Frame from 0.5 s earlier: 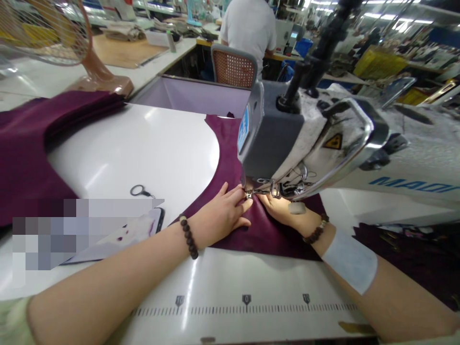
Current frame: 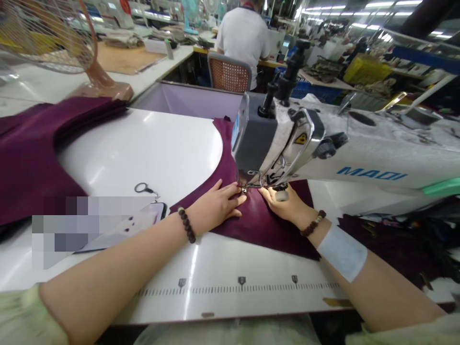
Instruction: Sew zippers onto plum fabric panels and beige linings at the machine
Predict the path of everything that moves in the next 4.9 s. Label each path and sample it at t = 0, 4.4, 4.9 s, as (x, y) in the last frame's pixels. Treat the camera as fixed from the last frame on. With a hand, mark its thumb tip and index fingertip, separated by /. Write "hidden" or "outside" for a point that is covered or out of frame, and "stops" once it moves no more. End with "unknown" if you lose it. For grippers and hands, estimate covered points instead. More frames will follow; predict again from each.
plum fabric panel with sewn zipper: (255, 216) (272, 227) (271, 227)
left hand: (241, 212)/(245, 200) (248, 228)/(242, 195) (248, 228)/(242, 196)

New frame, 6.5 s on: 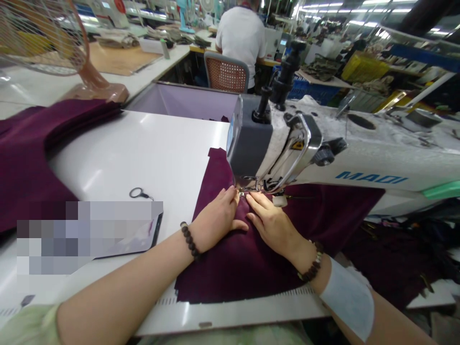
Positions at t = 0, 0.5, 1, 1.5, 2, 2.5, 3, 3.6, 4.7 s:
plum fabric panel with sewn zipper: (259, 246) (256, 241) (255, 240) (253, 242) (256, 240) (243, 231) (243, 232) (242, 229) hidden
left hand: (245, 231)/(240, 197) (246, 226)/(242, 194) (248, 225)/(240, 196) (248, 226)/(238, 197) (247, 227)/(237, 195) (228, 238)/(218, 202) (225, 234)/(217, 201) (229, 236)/(216, 199) unknown
right hand: (250, 212)/(244, 196) (250, 209)/(243, 196) (248, 208)/(244, 195) (248, 208)/(245, 195) (254, 212)/(252, 194) (265, 224)/(265, 205) (288, 197)/(290, 190) (288, 194)/(290, 187) (355, 270)/(349, 280)

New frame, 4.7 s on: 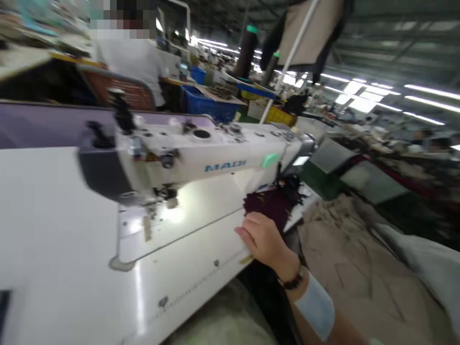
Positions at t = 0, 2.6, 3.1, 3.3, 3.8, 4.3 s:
beige lining piece: hidden (227, 277) (202, 246) (205, 244) (200, 237) (203, 239)
right hand: (238, 229)/(244, 238) (290, 253)/(285, 246) (248, 259)/(245, 261) (252, 257)/(260, 246) (229, 251)/(232, 259) (226, 247)/(235, 250)

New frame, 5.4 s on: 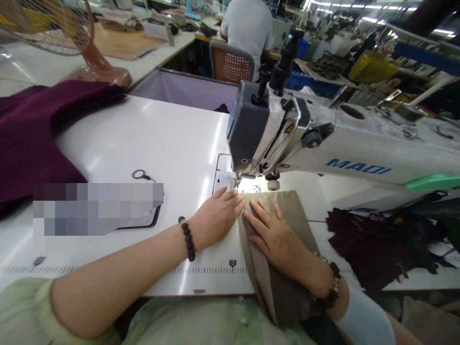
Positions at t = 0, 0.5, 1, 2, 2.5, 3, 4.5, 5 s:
beige lining piece: (280, 253) (268, 237) (264, 242) (262, 231) (262, 227) (263, 232) hidden hidden
left hand: (239, 211)/(246, 203) (234, 203)/(234, 187) (244, 303)/(256, 280) unknown
right hand: (254, 233)/(243, 213) (243, 211)/(239, 191) (243, 211)/(235, 194) (299, 294)/(285, 270) (361, 243)/(342, 234) (403, 220)/(390, 207) unknown

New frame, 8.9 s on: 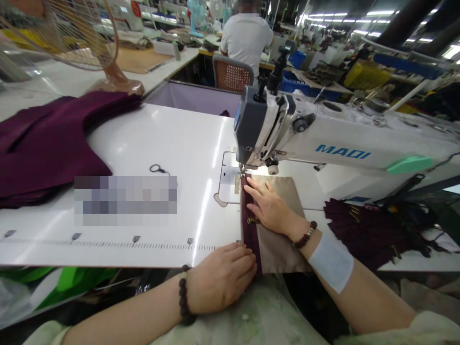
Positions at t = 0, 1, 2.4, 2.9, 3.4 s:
beige lining piece: (276, 228) (275, 227) hidden (273, 191) (280, 209)
plum zipper with brass pull: (249, 224) (249, 225) hidden (244, 207) (247, 210)
plum fabric panel with slit: (52, 146) (52, 146) outside (89, 162) (170, 210)
left hand: (257, 273)/(262, 269) (255, 271)/(258, 268) outside/(10, 131) (147, 152)/(165, 165) (223, 276)/(232, 230)

